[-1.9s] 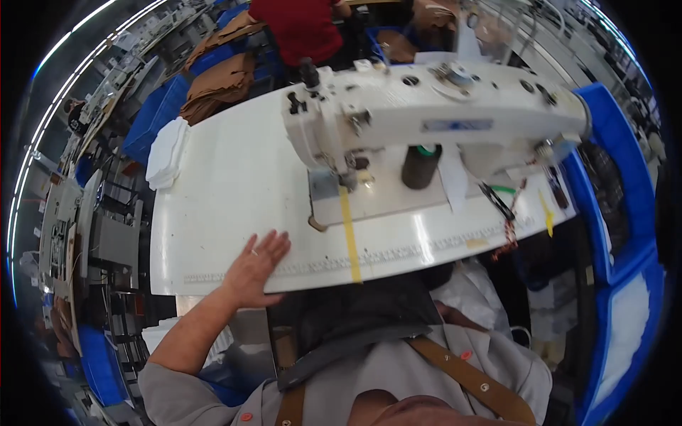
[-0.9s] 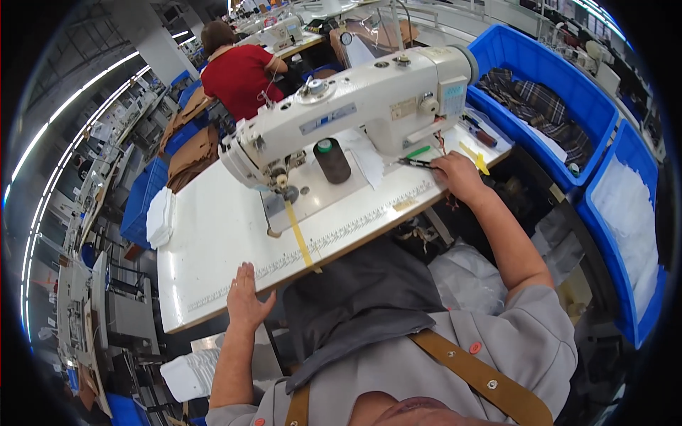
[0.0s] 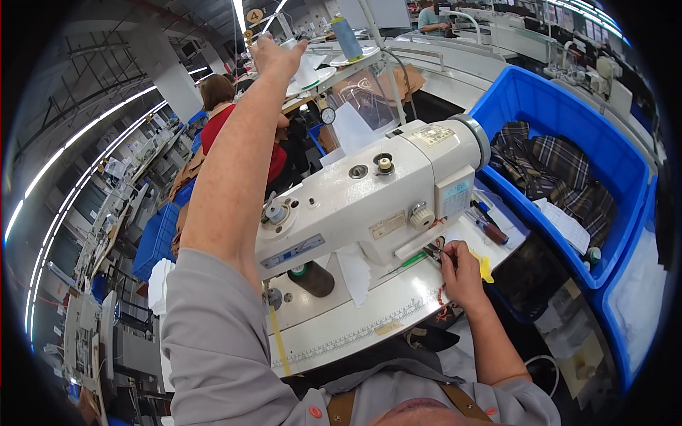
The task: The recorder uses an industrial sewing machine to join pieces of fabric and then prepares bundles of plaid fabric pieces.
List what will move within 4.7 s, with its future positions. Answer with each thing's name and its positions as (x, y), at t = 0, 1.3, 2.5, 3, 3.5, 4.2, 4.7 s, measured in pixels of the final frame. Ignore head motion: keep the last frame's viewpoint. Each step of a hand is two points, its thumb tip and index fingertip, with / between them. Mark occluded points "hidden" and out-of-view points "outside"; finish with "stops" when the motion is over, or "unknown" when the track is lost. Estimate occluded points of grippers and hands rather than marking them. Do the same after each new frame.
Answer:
black thread snips with orange cord: (435, 253) (280, 102) (430, 265) stops
white thread spool: hidden (299, 61) (299, 61) hidden hidden (583, 197) (580, 223)
left hand: (309, 44)/(271, 38) (243, 76)/(254, 73) (251, 81)/(249, 74) (258, 74)/(258, 77) (249, 79)/(246, 73) (204, 93)/(207, 88) (214, 96)/(215, 93)
right hand: (443, 258)/(447, 249) (277, 113)/(278, 100) (438, 170)/(440, 165) (292, 61)/(310, 46) outside (581, 181)/(597, 173) (517, 183)/(520, 160)

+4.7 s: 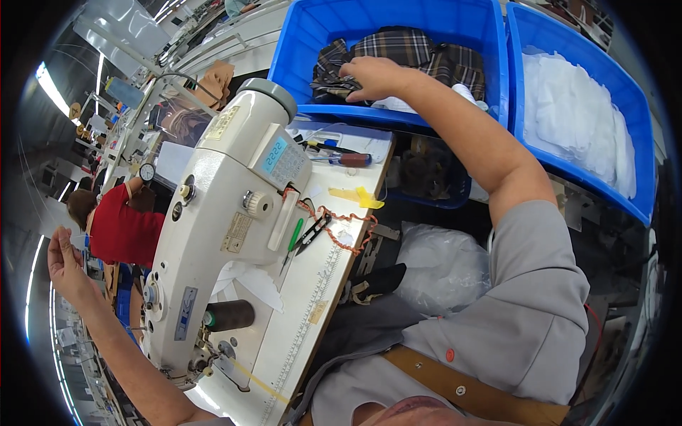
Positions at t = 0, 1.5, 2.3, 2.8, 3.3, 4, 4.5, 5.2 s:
dark thread cone with green core: hidden (341, 58) (84, 145) (99, 151) stops
left hand: (62, 232)/(63, 228) (65, 222)/(64, 219) (73, 215)/(74, 213) (78, 213)/(78, 214) (87, 203)/(89, 202) (67, 201)/(57, 199) (43, 209)/(41, 192) (33, 191)/(29, 187)
right hand: (353, 99)/(344, 76) (363, 89)/(357, 88) (77, 136)/(88, 102) (105, 134)/(120, 111) (108, 170)/(113, 157) (46, 195)/(43, 186) (26, 192)/(33, 179) (28, 186)/(36, 176)

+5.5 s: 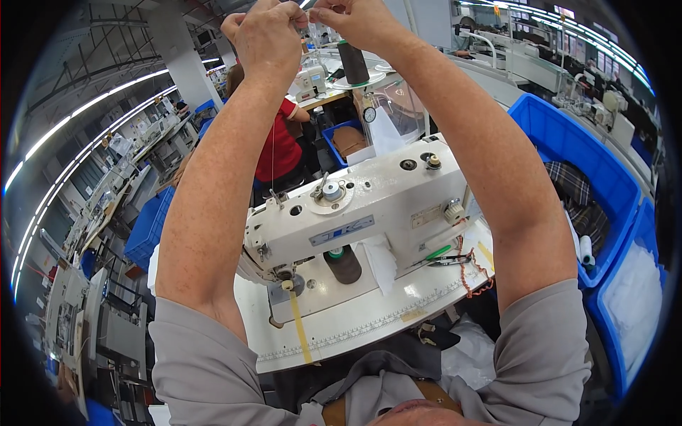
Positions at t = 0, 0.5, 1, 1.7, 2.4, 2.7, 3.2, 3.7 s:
thick dark thread cone with green core: (343, 264) (343, 264) (343, 264) (380, 282) (582, 207) (575, 254) (575, 254) hidden
bunch of white fabric strips: (380, 263) (380, 263) (380, 263) (380, 263) (372, 250) (373, 248) (361, 255) (353, 270)
left hand: (283, 25)/(294, 24) (305, 4)/(304, 5) (323, 255)/(314, 229) (286, 345)/(287, 342) (357, 245)/(333, 225) (354, 216)/(317, 205) (360, 229)/(336, 216) (310, 305)/(303, 299)
right hand: (317, 14)/(322, 17) (319, 11)/(323, 20) (365, 44)/(361, 51) (377, 296)/(387, 249) (574, 203)/(584, 193) (439, 270)/(442, 249) (363, 280)/(372, 252) (392, 293)/(386, 266)

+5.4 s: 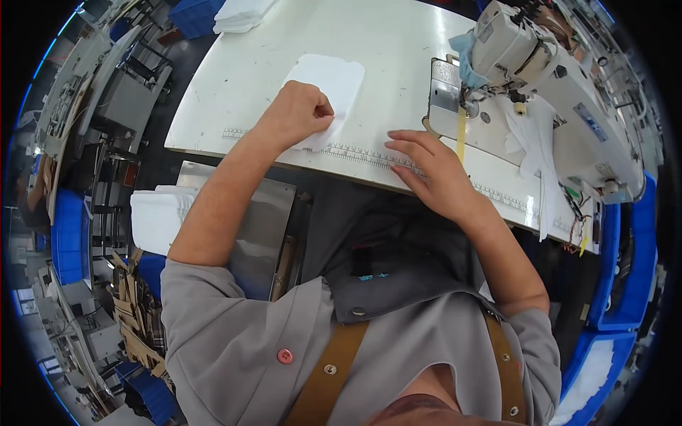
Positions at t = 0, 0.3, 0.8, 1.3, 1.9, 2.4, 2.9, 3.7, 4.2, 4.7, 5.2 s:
bunch of white fabric strips: (538, 144) (538, 144) (538, 144) (538, 144) (538, 144) (519, 123) (536, 136) (537, 144) stops
thin stack of white fabric panels: (325, 96) (317, 97) (305, 100) stops
white rounded fabric panel: hidden hidden (187, 27) (418, 145) (432, 147) (438, 141) (444, 142) (444, 142) (439, 146) (441, 142) (451, 140)
white fabric strip: hidden hidden hidden hidden hidden hidden (549, 188) (440, 161) (433, 145) (435, 143) (439, 149)
left hand: (332, 119)/(328, 109) (322, 117)/(320, 113) (146, 32)/(147, 33) (429, 166)/(430, 136) (428, 189)/(444, 133) (438, 193)/(451, 134) (488, 184)/(485, 122) (446, 117)/(442, 114) (439, 111)/(429, 104) (441, 113)/(432, 105) (436, 144)/(444, 124)
right hand: (398, 171)/(393, 148) (348, 145)/(347, 113) (320, 157)/(329, 115) (432, 189)/(434, 157) (543, 172)/(551, 165) (515, 145)/(520, 137) (545, 155)/(546, 149) (451, 194)/(447, 176) (448, 178)/(442, 160) (449, 180)/(445, 161) (453, 184)/(448, 165)

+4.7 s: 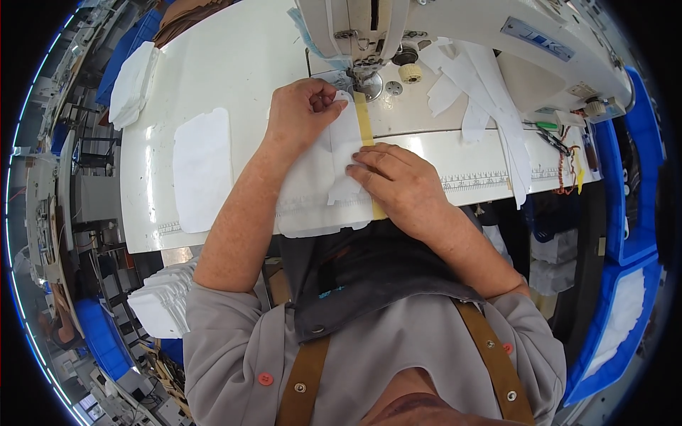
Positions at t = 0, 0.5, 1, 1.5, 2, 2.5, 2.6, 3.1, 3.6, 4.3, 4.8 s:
white rounded fabric panel: (314, 179) (322, 173) (326, 150) (326, 146) (325, 146) (325, 138) (328, 138) (332, 139) (325, 129) (311, 97) (305, 75)
white fabric strip: (344, 149) (350, 155) (353, 133) (354, 132) (355, 131) (354, 130) (356, 131) (357, 131) (353, 123) (338, 88) (324, 68)
left hand: (343, 106)/(331, 101) (347, 147)/(348, 120) (354, 124)/(354, 92) (352, 123)/(352, 94) (352, 119)/(351, 90) (359, 183)/(361, 175) (359, 181)/(362, 177) (360, 188)/(371, 182) (357, 178)/(364, 162) (356, 143)/(364, 119) (348, 112)/(352, 105)
right hand: (373, 188)/(358, 168) (378, 191)/(364, 171) (378, 162)/(368, 146) (382, 164)/(368, 146) (377, 160)/(365, 143) (386, 176)/(381, 155) (393, 189)/(387, 168) (393, 207)/(387, 192) (387, 192)/(383, 178) (386, 160)/(380, 148) (376, 128)/(371, 108)

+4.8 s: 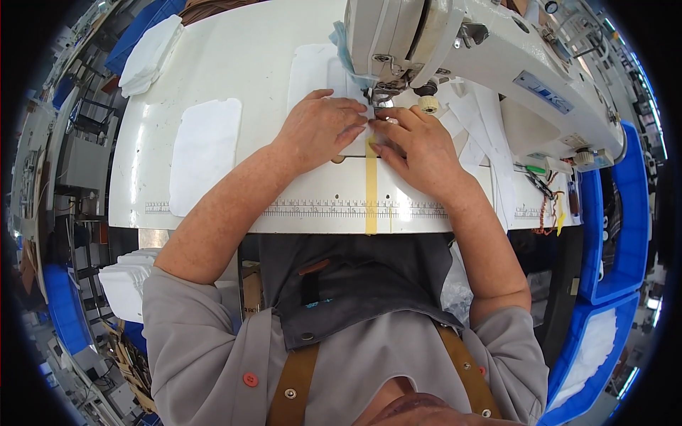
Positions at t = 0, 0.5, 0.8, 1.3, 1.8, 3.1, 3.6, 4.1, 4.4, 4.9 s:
white rounded fabric panel: (325, 85) (317, 61) (316, 55) (253, 47) (239, 46) stops
white fabric strip: (343, 83) (338, 58) (309, 50) (269, 43) (261, 40) stops
white rounded fabric panel: hidden hidden hidden hidden hidden (220, 158) (89, 82) (307, 189) (318, 189) (319, 204)
white fabric strip: hidden hidden hidden hidden (501, 185) (279, 179) (275, 178) (405, 180) (424, 199) (360, 179)
left hand: (356, 129)/(360, 123) (350, 94)/(354, 93) (351, 86)/(346, 85) (255, 52)/(271, 34) (242, 87)/(237, 77) (224, 167)/(223, 165) (61, 104)/(61, 105) (334, 170)/(333, 160) (350, 203)/(352, 170) (343, 133)/(338, 105)
right hand: (380, 149)/(378, 129) (393, 144)/(394, 122) (464, 124)/(471, 109) (465, 121)/(474, 105) (491, 122)/(493, 116) (237, 167)/(250, 153) (239, 165)/(248, 151) (404, 159)/(397, 153) (426, 179)/(423, 166) (379, 220)/(369, 169)

